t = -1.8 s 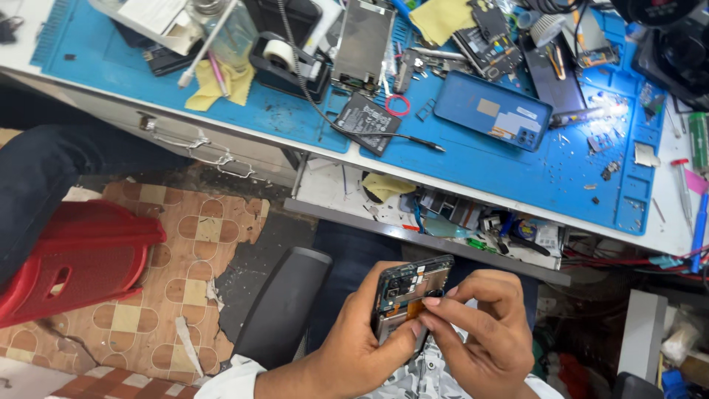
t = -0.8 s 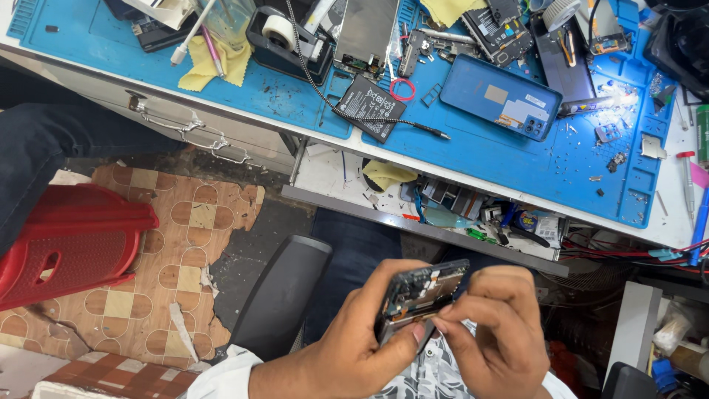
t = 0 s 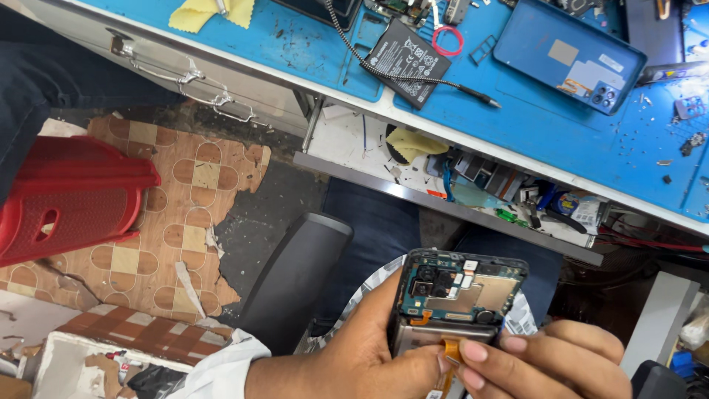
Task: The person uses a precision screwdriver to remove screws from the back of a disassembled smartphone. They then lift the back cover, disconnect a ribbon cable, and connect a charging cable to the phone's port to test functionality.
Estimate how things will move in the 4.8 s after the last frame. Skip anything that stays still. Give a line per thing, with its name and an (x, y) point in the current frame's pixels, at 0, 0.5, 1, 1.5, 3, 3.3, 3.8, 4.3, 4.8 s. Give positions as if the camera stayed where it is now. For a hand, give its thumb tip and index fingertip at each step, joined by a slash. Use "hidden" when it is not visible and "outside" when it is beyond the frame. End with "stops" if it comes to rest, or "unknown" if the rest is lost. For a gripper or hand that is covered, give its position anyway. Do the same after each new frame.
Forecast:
opened smartphone with exposed internals: (454, 324) (457, 332) (462, 332) (463, 337) (466, 313) (465, 312) (453, 277) (440, 275) (429, 263)
left hand: (440, 358)/(466, 283) (435, 367)/(469, 295) (441, 367)/(471, 294) (458, 369)/(477, 307) (462, 351)/(467, 304) (460, 349)/(464, 304) (454, 307)/(448, 281) (440, 291)/(427, 277) (433, 277)/(422, 263)
right hand: (457, 364)/(467, 358) (476, 384)/(475, 360) (481, 387)/(486, 362) (497, 345)/(595, 288) (472, 314)/(490, 275) (471, 312)/(492, 272) (458, 281)/(471, 242) (454, 284)/(463, 248) (441, 270)/(450, 237)

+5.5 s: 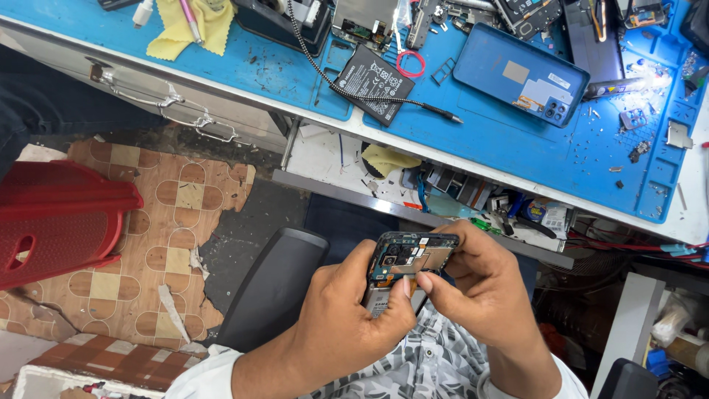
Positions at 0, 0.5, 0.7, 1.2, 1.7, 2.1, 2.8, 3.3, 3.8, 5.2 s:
opened smartphone with exposed internals: (405, 275) (405, 275) (403, 272) (418, 282) (413, 261) (389, 282) (339, 210) (356, 202) (354, 205) (290, 166)
black braided charging cable: (338, 90) (338, 90) (338, 90) (338, 90) (338, 90) (338, 90) (354, 100) (441, 149) outside (365, 98)
left hand: (409, 286)/(396, 272) (407, 291)/(398, 273) (408, 288)/(396, 270) (416, 304)/(406, 281) (411, 279)/(398, 266) (405, 263)/(413, 245) (327, 186)/(337, 176) (368, 240)/(360, 170) (391, 270)/(366, 186) (345, 204)/(337, 164)
right hand: (421, 278)/(425, 249) (426, 283)/(424, 256) (423, 278)/(423, 256) (426, 292)/(431, 269) (419, 268)/(421, 238) (482, 242)/(472, 227) (416, 112)/(423, 98) (516, 153)/(523, 139) (523, 302)/(502, 270) (347, 227)/(354, 233)

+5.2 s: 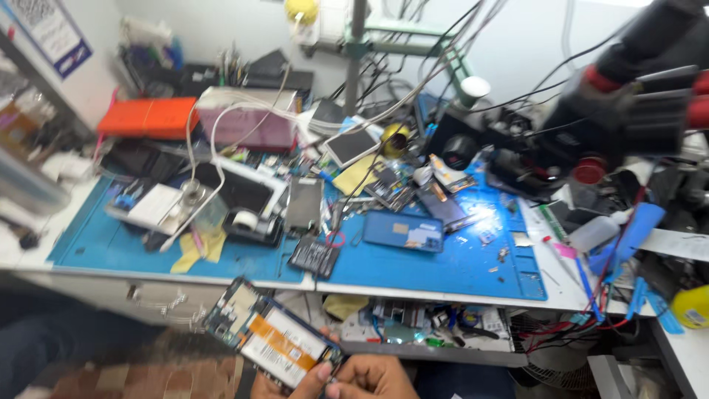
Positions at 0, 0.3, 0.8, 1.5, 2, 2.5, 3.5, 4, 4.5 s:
opened smartphone with exposed internals: (275, 339) (279, 321) (301, 310) (347, 325) (376, 354) (389, 376) outside (374, 385) (365, 360)
black braided charging cable: (319, 266) (326, 263) (336, 258) (350, 251) (374, 254) (379, 260) (373, 279) (380, 260) (376, 253)
left hand: (328, 364)/(315, 327) (342, 341)/(330, 309) (346, 328)/(334, 298) (361, 339)/(353, 309) (378, 372)/(375, 340) (378, 384)/(376, 375) (371, 392)/(360, 398) (356, 379)/(351, 381) (347, 362)/(343, 362)

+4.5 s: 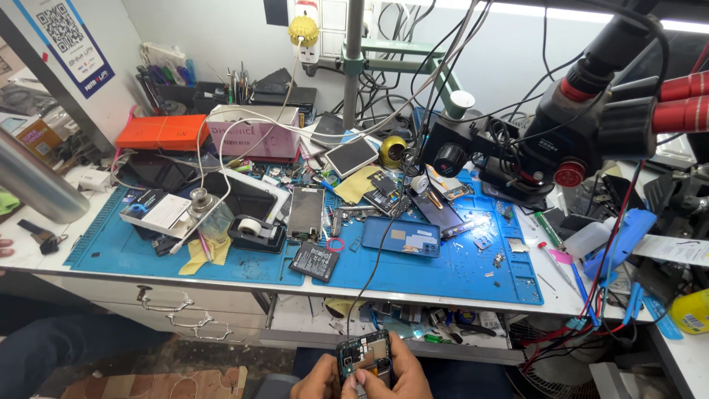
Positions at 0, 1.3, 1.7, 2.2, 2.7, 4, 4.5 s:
opened smartphone with exposed internals: (367, 368) (370, 395) outside outside (361, 375) stops
black braided charging cable: (377, 259) (375, 272) (380, 285) (382, 280) (377, 269) stops
left hand: (349, 370)/(345, 370) (353, 380)/(340, 387) (372, 384)/(357, 390) (370, 383)/(360, 377) (354, 378)/(355, 350) (353, 373)/(351, 344) (355, 370)/(352, 343)
right hand: (361, 370)/(362, 339) (375, 374)/(370, 355) (387, 380)/(380, 360) (378, 383)/(371, 361) (369, 373)/(359, 353) (368, 369)/(355, 351) (369, 366)/(358, 349)

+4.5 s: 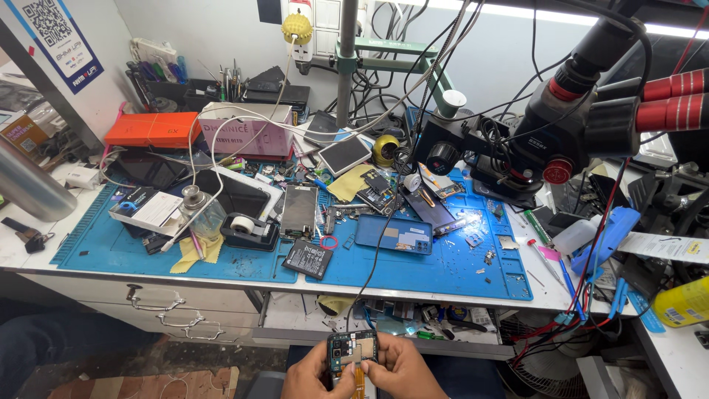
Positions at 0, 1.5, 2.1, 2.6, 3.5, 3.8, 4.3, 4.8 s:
opened smartphone with exposed internals: (354, 368) (356, 368) (363, 383) outside outside outside outside outside
black braided charging cable: (372, 265) (376, 265) (370, 271) (365, 284) (341, 292) (342, 291) (346, 293) (351, 303)
left hand: (348, 368)/(345, 341) (347, 369)/(346, 342) (369, 393)/(367, 369) outside/(383, 390) outside outside outside outside
right hand: (363, 364)/(351, 348) (365, 363)/(353, 343) (381, 362)/(370, 341) outside/(388, 392) outside outside outside/(410, 345) outside/(409, 382)

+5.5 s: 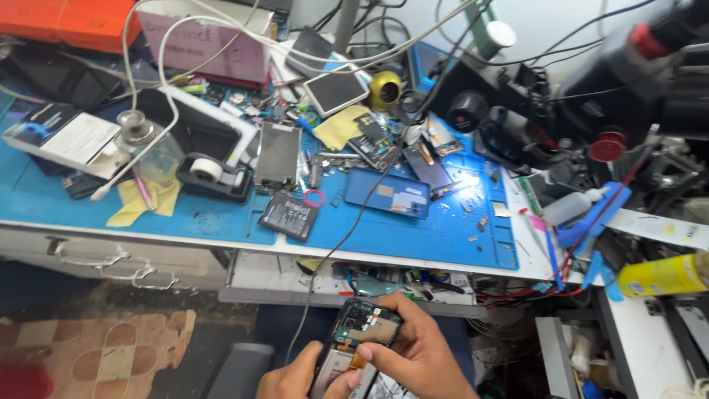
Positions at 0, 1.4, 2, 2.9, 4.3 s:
opened smartphone with exposed internals: (354, 352) (335, 313) (333, 311) (332, 327) (329, 325)
black braided charging cable: (341, 242) (346, 213) (345, 214) (357, 216) (370, 227)
left hand: (354, 374)/(333, 351) (337, 326)/(334, 303) (332, 324)/(333, 302) (337, 332)/(341, 334) (337, 337)/(349, 339)
right hand: (367, 347)/(368, 319) (342, 307)/(346, 291) (337, 310)/(328, 299) (344, 298)/(334, 289) (369, 384)/(342, 386)

